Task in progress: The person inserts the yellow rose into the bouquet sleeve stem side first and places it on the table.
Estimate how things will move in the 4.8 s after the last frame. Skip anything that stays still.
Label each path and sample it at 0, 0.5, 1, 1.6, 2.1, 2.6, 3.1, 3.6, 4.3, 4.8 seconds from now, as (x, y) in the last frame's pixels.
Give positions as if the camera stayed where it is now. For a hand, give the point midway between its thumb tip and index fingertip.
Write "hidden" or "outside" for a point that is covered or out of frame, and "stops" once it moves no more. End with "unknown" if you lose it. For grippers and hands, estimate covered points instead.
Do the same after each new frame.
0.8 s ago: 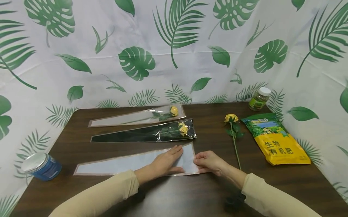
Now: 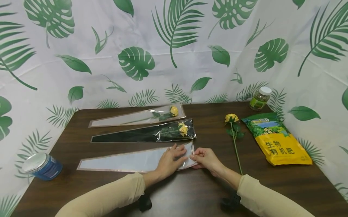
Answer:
pale blue bouquet sleeve: (140, 160) (142, 158) (141, 157) (140, 157) (143, 156) (142, 156) (142, 156) (143, 154) (145, 152) (145, 153)
yellow rose with stem: (234, 135) (234, 135) (234, 135) (234, 135) (233, 137) (227, 123) (235, 117) (225, 127) (212, 130) (213, 130)
left hand: (188, 153) (187, 148) (185, 146) (186, 146) (187, 146) (186, 146) (186, 145) (187, 142) stops
right hand: (193, 157) (194, 151) (192, 150) (241, 139) (234, 142) (227, 128) (229, 121) (217, 130) (209, 131) (213, 129)

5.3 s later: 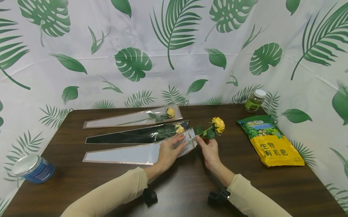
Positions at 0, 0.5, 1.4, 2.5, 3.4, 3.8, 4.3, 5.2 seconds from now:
yellow rose with stem: (198, 136) (196, 137) (190, 141) (182, 147) (177, 148) (176, 150) (171, 153) (162, 156)
left hand: (188, 140) (187, 141) (189, 140) (191, 138) (192, 139) (192, 140) (189, 143) (177, 156)
right hand: (200, 135) (208, 130) (201, 134) (205, 136) (204, 136) (204, 140) (199, 147) (199, 162)

